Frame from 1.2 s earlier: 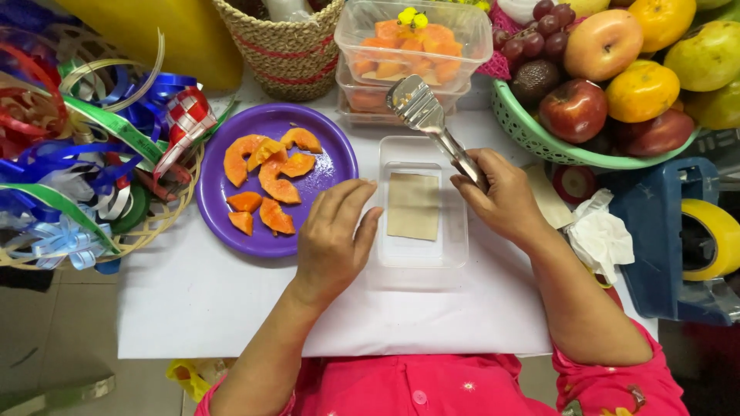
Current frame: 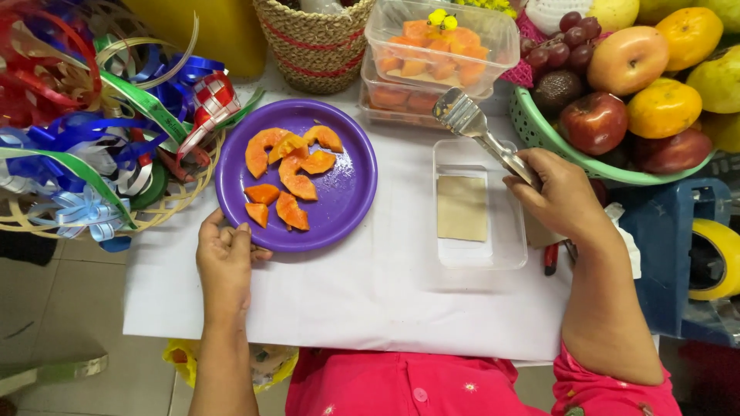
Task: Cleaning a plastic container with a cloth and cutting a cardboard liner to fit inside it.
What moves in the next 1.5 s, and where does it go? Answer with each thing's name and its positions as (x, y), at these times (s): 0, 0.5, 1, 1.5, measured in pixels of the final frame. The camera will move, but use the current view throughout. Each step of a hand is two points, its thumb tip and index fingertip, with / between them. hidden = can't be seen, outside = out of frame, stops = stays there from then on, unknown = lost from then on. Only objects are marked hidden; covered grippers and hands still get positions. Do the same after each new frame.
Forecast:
purple plate with papaya slices: (296, 176) (294, 203) (288, 215) (289, 214)
left hand: (243, 225)/(228, 208) (239, 253)/(224, 239) (230, 266)/(218, 250) (231, 265)/(221, 245)

